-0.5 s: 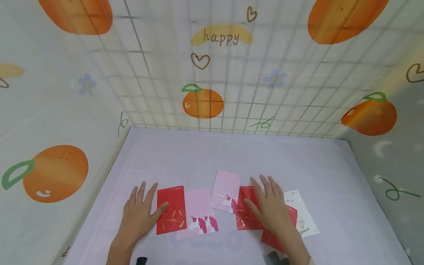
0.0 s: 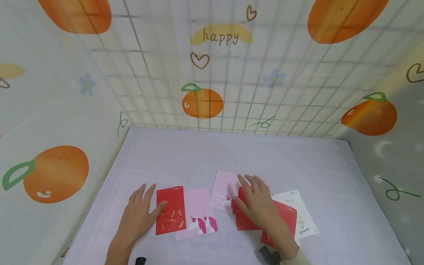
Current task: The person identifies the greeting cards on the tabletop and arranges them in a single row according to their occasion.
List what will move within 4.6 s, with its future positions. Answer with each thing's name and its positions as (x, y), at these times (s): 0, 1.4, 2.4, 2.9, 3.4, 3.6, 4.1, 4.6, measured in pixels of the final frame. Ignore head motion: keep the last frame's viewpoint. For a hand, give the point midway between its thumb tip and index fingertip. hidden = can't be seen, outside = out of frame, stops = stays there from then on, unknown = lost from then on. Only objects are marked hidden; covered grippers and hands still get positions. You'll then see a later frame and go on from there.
right hand: (235, 189) (200, 186) (184, 190) (182, 193) (182, 192) (180, 193) stops

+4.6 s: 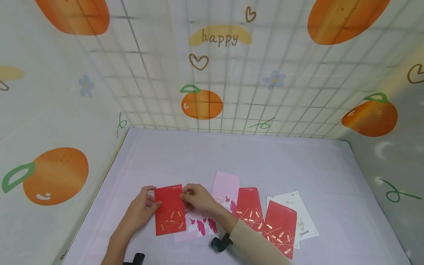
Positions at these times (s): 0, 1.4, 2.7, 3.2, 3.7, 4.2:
red greeting card with gold pattern: (170, 210) (180, 192) (166, 160) (163, 150) stops
left hand: (158, 196) (167, 194) (153, 167) (150, 156) stops
right hand: (178, 197) (191, 182) (180, 163) (175, 156) (171, 157) (170, 159)

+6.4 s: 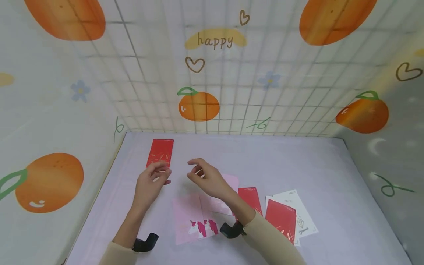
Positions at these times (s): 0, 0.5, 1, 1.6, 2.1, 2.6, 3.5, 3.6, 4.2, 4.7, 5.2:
left hand: (167, 167) (182, 179) (195, 183) (216, 183) (244, 192) (265, 202) (269, 207) stops
right hand: (186, 169) (198, 178) (213, 182) (250, 188) (280, 196) (294, 201) (289, 212) (288, 212) (288, 212) (290, 212) (293, 205)

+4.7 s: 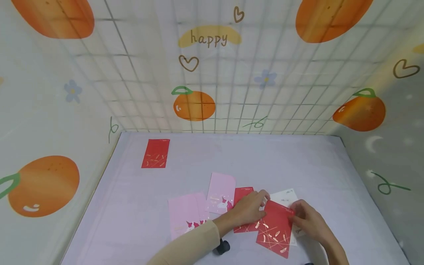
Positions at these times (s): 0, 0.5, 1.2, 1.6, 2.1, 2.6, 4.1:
red greeting card with gold pattern: (276, 227) (279, 226) (265, 206) (248, 193) (227, 183) (221, 180) (192, 160)
left hand: (267, 208) (267, 206) (255, 200) (238, 189) (218, 182) (212, 179) (182, 160)
right hand: (287, 211) (289, 205) (277, 186) (257, 171) (235, 161) (230, 158) (204, 165)

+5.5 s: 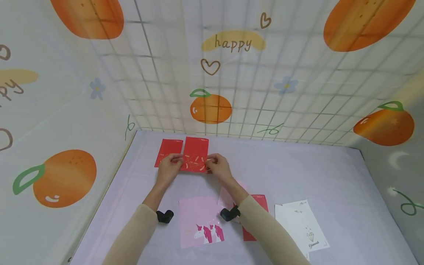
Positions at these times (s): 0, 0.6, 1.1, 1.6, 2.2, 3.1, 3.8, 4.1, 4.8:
left hand: (182, 157) (180, 157) (180, 158) (181, 158) (181, 158) (200, 171) (223, 192) (229, 197) (236, 208)
right hand: (205, 160) (202, 159) (200, 159) (200, 160) (201, 159) (218, 167) (235, 187) (242, 191) (260, 195)

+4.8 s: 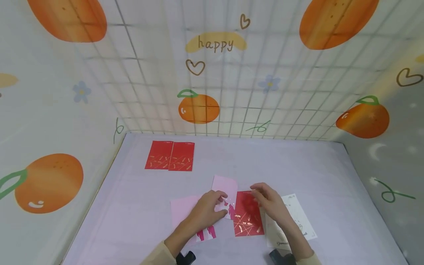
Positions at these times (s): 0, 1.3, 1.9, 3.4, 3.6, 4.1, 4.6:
red greeting card with gold pattern: (248, 213) (248, 213) (248, 212) (249, 204) (246, 203) (239, 198) (229, 191)
left hand: (226, 205) (231, 217) (231, 217) (234, 210) (231, 207) (224, 200) (215, 193)
right hand: (249, 191) (255, 195) (254, 200) (258, 194) (255, 192) (250, 189) (242, 186)

